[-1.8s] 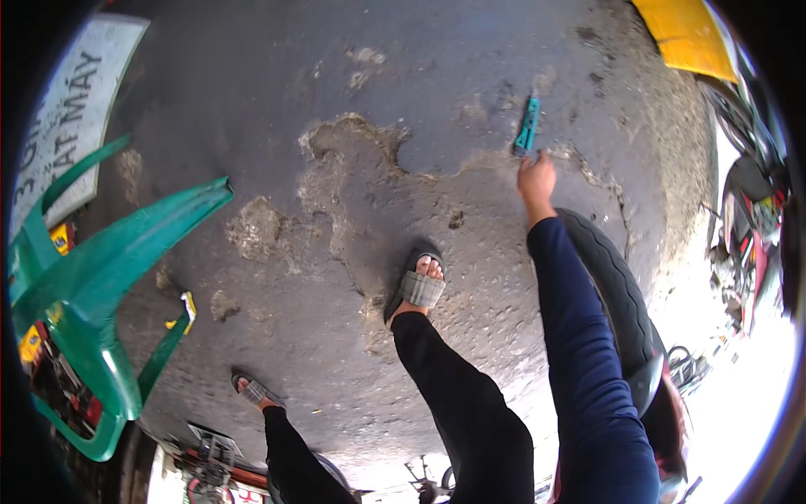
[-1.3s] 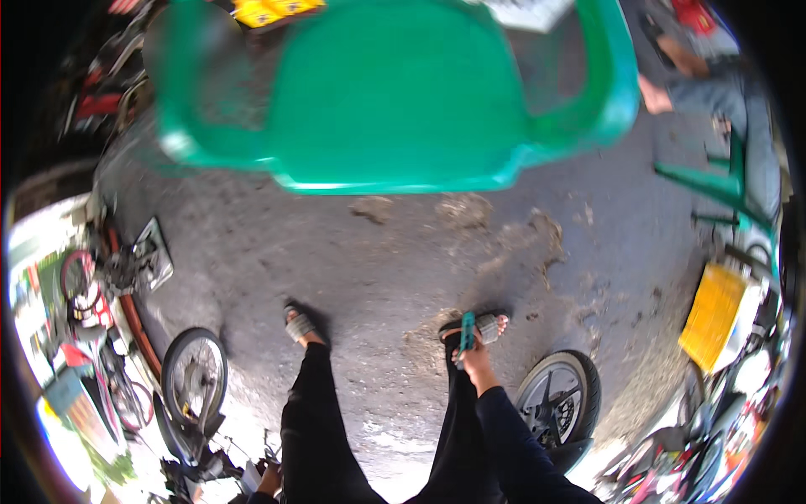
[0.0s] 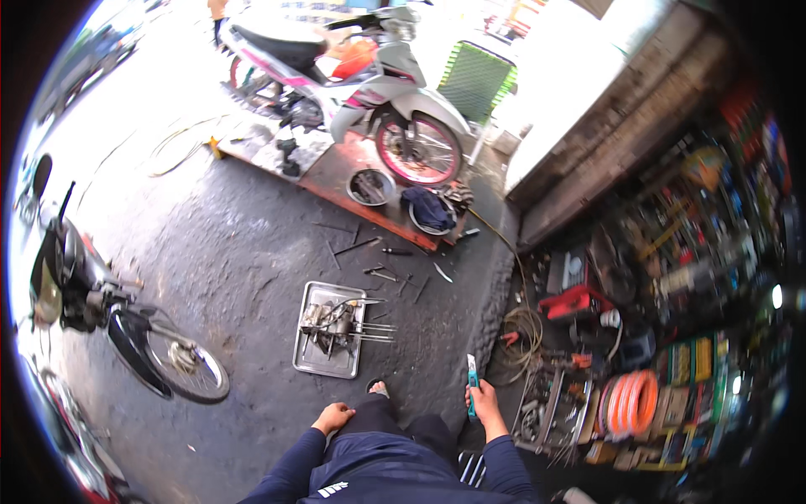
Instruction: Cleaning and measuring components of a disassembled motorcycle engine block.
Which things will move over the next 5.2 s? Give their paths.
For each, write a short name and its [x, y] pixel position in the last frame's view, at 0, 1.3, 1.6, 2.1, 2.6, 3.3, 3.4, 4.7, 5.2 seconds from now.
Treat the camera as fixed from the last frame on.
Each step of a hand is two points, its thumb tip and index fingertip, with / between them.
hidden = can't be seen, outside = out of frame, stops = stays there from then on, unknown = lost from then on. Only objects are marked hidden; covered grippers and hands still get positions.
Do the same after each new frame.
teal utility knife: [472, 384] [364, 306] [363, 311] [365, 310] [362, 315] [362, 316] [361, 315] [364, 315] [387, 314]
left hand: [355, 412]/[349, 414] [365, 356]/[361, 357] [354, 337]/[338, 344] [349, 340]/[334, 341] [348, 331]/[334, 333] [344, 331]/[328, 334] [344, 331]/[327, 334] [347, 333]/[331, 333] [393, 352]/[368, 350]
right hand: [467, 386]/[466, 389] [364, 297]/[354, 297] [358, 301]/[349, 301] [361, 301]/[357, 301] [355, 306]/[354, 300] [354, 305]/[353, 298] [353, 304]/[352, 298] [357, 308]/[356, 302] [387, 307]/[384, 302]

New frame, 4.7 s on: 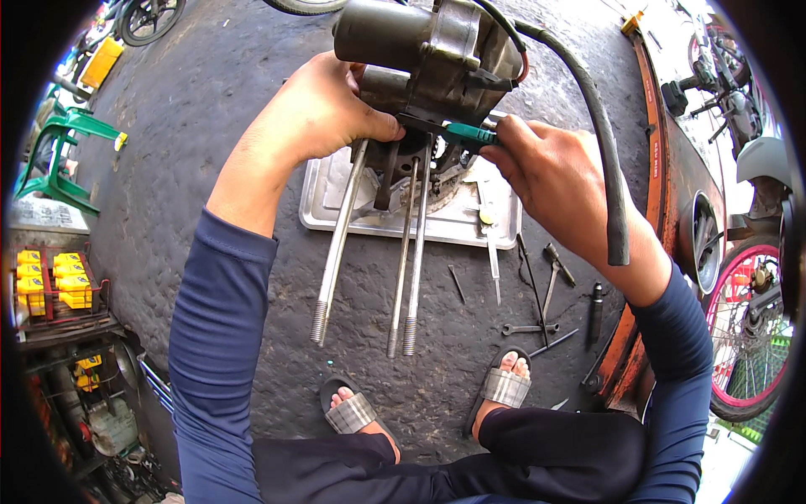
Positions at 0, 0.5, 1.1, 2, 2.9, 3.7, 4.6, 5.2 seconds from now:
teal utility knife: [470, 135] [502, 249] [419, 196] [352, 198] hidden [377, 247] [441, 312] [535, 280]
left hand: [385, 131]/[380, 84] [271, 307]/[283, 178] [366, 203]/[362, 183] [333, 168]/[328, 157] [357, 172]/[343, 156] [343, 185]/[325, 171] [357, 203]/[355, 193] [545, 435]/[577, 389]
right hand: [488, 151]/[511, 143] [518, 271]/[535, 259] [437, 225]/[447, 195] [361, 217]/[382, 215] [371, 213]/[387, 218] [391, 262]/[410, 254] [454, 326]/[467, 314] [573, 298]/[584, 291]

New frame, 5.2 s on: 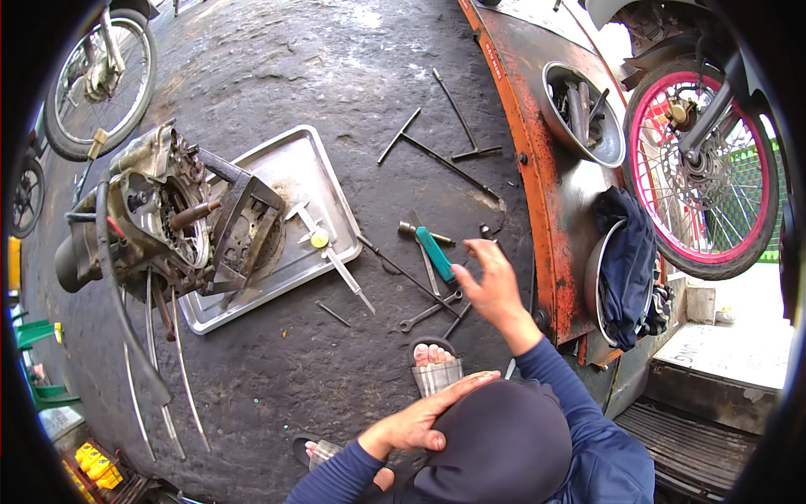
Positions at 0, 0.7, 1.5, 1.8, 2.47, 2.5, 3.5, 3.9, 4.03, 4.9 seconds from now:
teal utility knife: [433, 253] [440, 290] [547, 202] [547, 202] [477, 239] [475, 239] [571, 220] stops
navy blue cloth: [627, 265] [627, 265] [623, 255] [673, 258] [437, 391] [421, 393] [308, 399] [308, 380] [303, 367] [265, 299]
left hand: [438, 447]/[486, 371] [439, 280]/[436, 254] [474, 417]/[504, 368] [461, 365]/[469, 361] [375, 455]/[374, 446] [367, 463]/[364, 457] [247, 393]/[251, 383] [273, 409]/[259, 403] [278, 400]/[268, 397] [201, 435]/[193, 426]
right hand: [459, 264]/[471, 249] [453, 290]/[433, 276] [633, 251]/[646, 247] [721, 240]/[720, 230] [454, 253]/[477, 235] [455, 254]/[477, 236] [319, 386]/[310, 370] [314, 351]/[307, 341] [316, 351]/[310, 332] [172, 226]/[195, 149]

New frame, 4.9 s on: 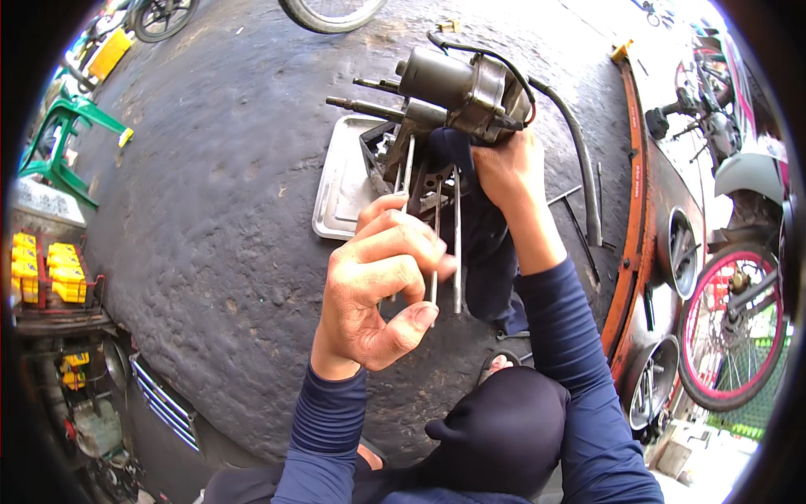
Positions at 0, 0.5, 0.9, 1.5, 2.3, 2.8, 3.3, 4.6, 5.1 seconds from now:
navy blue cloth: [485, 239] [489, 243] [473, 241] [458, 253] [449, 239] [441, 251] [438, 233] [556, 344] [504, 345]
left hand: [434, 307]/[414, 296] [426, 274]/[408, 284] [411, 281]/[389, 291] [410, 270]/[388, 282] [410, 280]/[392, 284] [401, 273]/[386, 282] [401, 281]/[390, 290] [491, 361]/[505, 360] [490, 316]/[479, 314]
right hand: [451, 134]/[498, 103] [511, 176]/[515, 154] [469, 176]/[471, 172] [472, 199]/[478, 190] [442, 176]/[473, 164] [441, 197]/[465, 182] [444, 178]/[472, 153] [611, 410]/[617, 384] [506, 411]/[516, 395]

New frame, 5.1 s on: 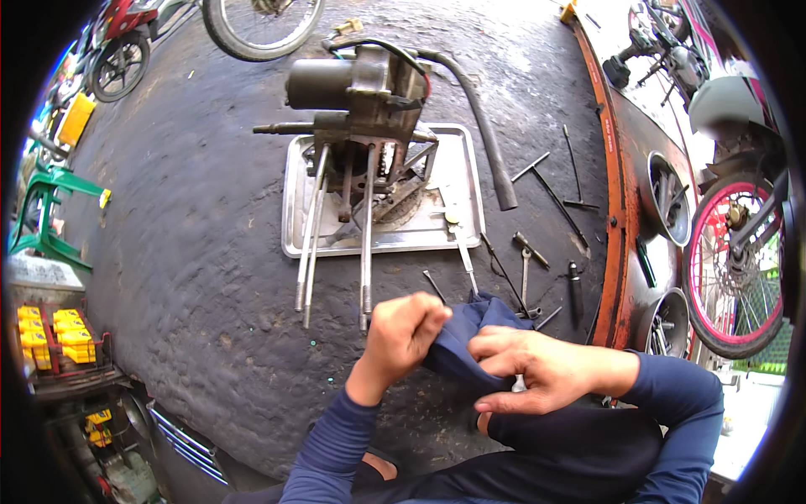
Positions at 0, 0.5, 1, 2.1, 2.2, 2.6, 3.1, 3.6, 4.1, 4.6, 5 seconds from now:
navy blue cloth: [469, 338] [434, 300] [435, 280] [408, 265] [407, 262] [416, 266] [408, 267] [404, 266] [412, 257] [425, 266] [417, 268]
left hand: [450, 309]/[440, 309] [409, 287]/[395, 243] [311, 251]/[327, 209] [331, 252]/[292, 190] [325, 249]/[292, 189] [337, 203]/[324, 195] [324, 177]/[307, 157] [320, 178]/[306, 157] [326, 187]/[314, 170] [344, 195]/[327, 178] [318, 207]/[303, 194]
right hand: [480, 408]/[491, 389] [389, 214]/[388, 201] [412, 230]/[394, 214] [414, 233]/[401, 236] [422, 227]/[406, 222] [327, 231]/[332, 213] [316, 225]/[321, 211] [312, 227]/[312, 207] [313, 220]/[309, 194] [320, 219]/[321, 194] [340, 234]/[335, 211]

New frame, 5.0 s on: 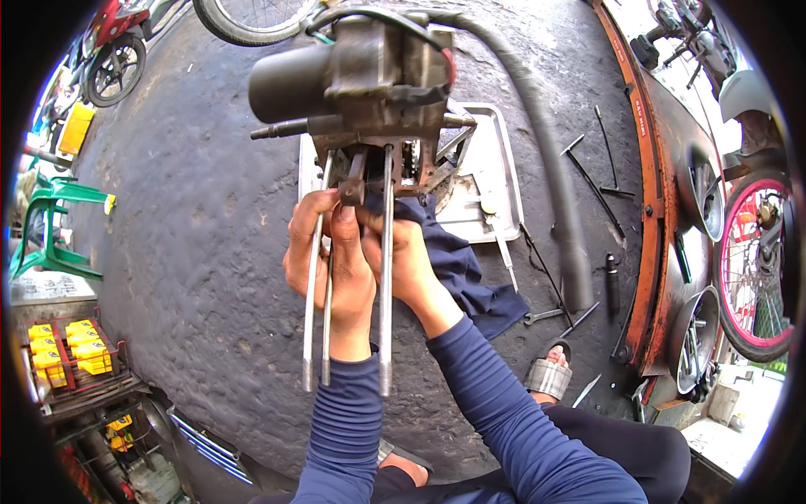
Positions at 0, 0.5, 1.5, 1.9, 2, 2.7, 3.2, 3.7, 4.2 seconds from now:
navy blue cloth: [453, 265] [434, 266] [446, 387] stops
short thin metal pin: hidden hidden [462, 281] [464, 278] hidden hidden hidden [388, 183] [382, 190]
left hand: [347, 211]/[327, 195] [347, 224]/[319, 203] [366, 253]/[324, 213] [344, 254]/[345, 246] [338, 235]/[338, 228] [373, 217]/[347, 193] [396, 198]/[344, 149] [322, 270]/[385, 143] [410, 245]/[401, 136]
right hand: [369, 233]/[363, 207] [405, 345]/[425, 335] [502, 301]/[509, 297] [473, 290]/[479, 283] [476, 299]/[478, 291] [406, 213]/[405, 224] [393, 204]/[394, 207] [390, 202]/[388, 211] [378, 209]/[382, 217]

